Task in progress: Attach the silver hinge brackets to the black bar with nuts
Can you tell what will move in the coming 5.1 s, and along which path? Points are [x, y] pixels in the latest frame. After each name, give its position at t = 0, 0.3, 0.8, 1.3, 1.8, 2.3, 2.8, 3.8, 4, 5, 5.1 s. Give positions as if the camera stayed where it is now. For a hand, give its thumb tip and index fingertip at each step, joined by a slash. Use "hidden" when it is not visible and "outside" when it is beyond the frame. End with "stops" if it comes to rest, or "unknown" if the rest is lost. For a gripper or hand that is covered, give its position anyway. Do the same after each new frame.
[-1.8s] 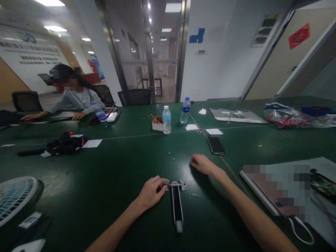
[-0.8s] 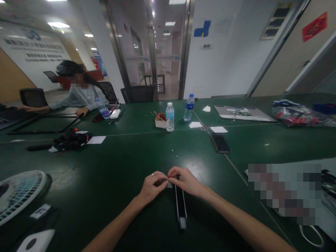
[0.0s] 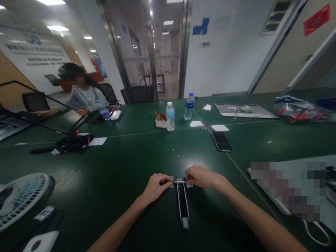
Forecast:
small silver nut: [178, 155] [178, 155] [178, 155] [178, 155] [178, 157] [185, 174] [184, 178] hidden hidden hidden hidden
right hand: [190, 182]/[188, 184] [189, 182]/[188, 184] [189, 181]/[187, 184] [185, 178]/[184, 179] [181, 160]/[178, 156] [188, 175]/[186, 175] [187, 179]/[184, 179] stops

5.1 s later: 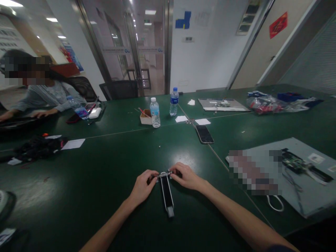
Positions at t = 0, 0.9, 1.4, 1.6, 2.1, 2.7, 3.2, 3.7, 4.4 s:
small silver nut: [160, 146] [160, 146] [158, 156] [157, 161] [154, 176] [157, 177] hidden hidden hidden
left hand: [156, 178]/[160, 176] [153, 168]/[155, 164] [161, 145]/[160, 141] [155, 150]/[154, 148] [155, 178]/[156, 178] [157, 178]/[158, 178] [157, 177]/[158, 177] [158, 177]/[156, 175] [158, 176]/[156, 175]
right hand: [172, 175]/[171, 174] [173, 175]/[170, 174] [174, 176]/[171, 175] [174, 177]/[171, 175] [174, 176]/[171, 175] [173, 176]/[171, 175] [178, 176]/[175, 171] [272, 191]/[276, 187] [272, 188]/[277, 183]

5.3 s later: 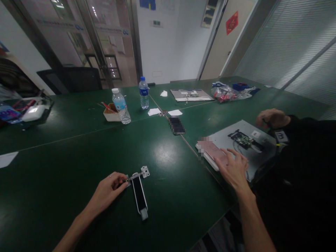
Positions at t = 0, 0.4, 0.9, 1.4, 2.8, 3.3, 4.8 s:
right hand: [216, 158]/[221, 150] [217, 162]/[217, 162] [186, 168]/[190, 176] [153, 175]/[150, 171] [145, 176]/[144, 174] [145, 176]/[144, 174] [133, 192]/[126, 182]

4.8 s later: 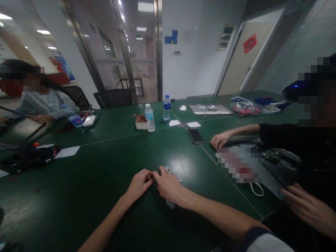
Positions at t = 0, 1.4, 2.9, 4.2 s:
right hand: [160, 185]/[154, 175] [171, 133]/[168, 128] [171, 132]/[168, 129] [170, 132]/[177, 127]

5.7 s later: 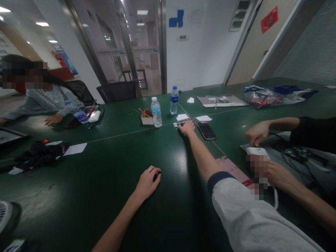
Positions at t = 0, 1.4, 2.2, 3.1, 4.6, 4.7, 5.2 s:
black bar with silver frame: [183, 127] [180, 131] [179, 130] [179, 131] [172, 171] [169, 181] [172, 192]
left hand: [159, 175]/[162, 173] [158, 176]/[162, 174] [159, 176]/[162, 173] [159, 176]/[162, 174] [156, 171]/[157, 163] [157, 171]/[159, 166] [162, 178]/[167, 172]
right hand: [179, 126]/[187, 122] [180, 133]/[182, 132] [180, 132]/[181, 129] [180, 131]/[183, 131] [172, 175]/[174, 169] [168, 179]/[172, 171] [175, 129]/[181, 123]

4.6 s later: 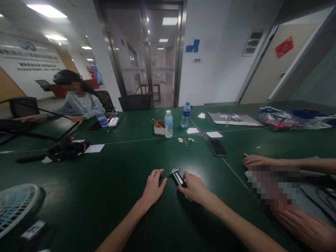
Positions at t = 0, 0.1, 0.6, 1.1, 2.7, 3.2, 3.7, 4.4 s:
black bar with silver frame: [180, 181] [176, 191] [179, 203] [174, 204] [177, 208] stops
bunch of silver washers and nuts: [186, 143] [186, 143] [187, 141] hidden [189, 192] [193, 191] stops
left hand: [165, 179]/[166, 171] [166, 179]/[168, 175] [170, 186]/[175, 182] [170, 186]/[176, 183] outside unknown
right hand: [180, 186]/[182, 181] [176, 189]/[180, 182] [185, 141]/[192, 136] [178, 148]/[177, 144] [189, 201]/[185, 188] [192, 249]/[185, 248] outside outside

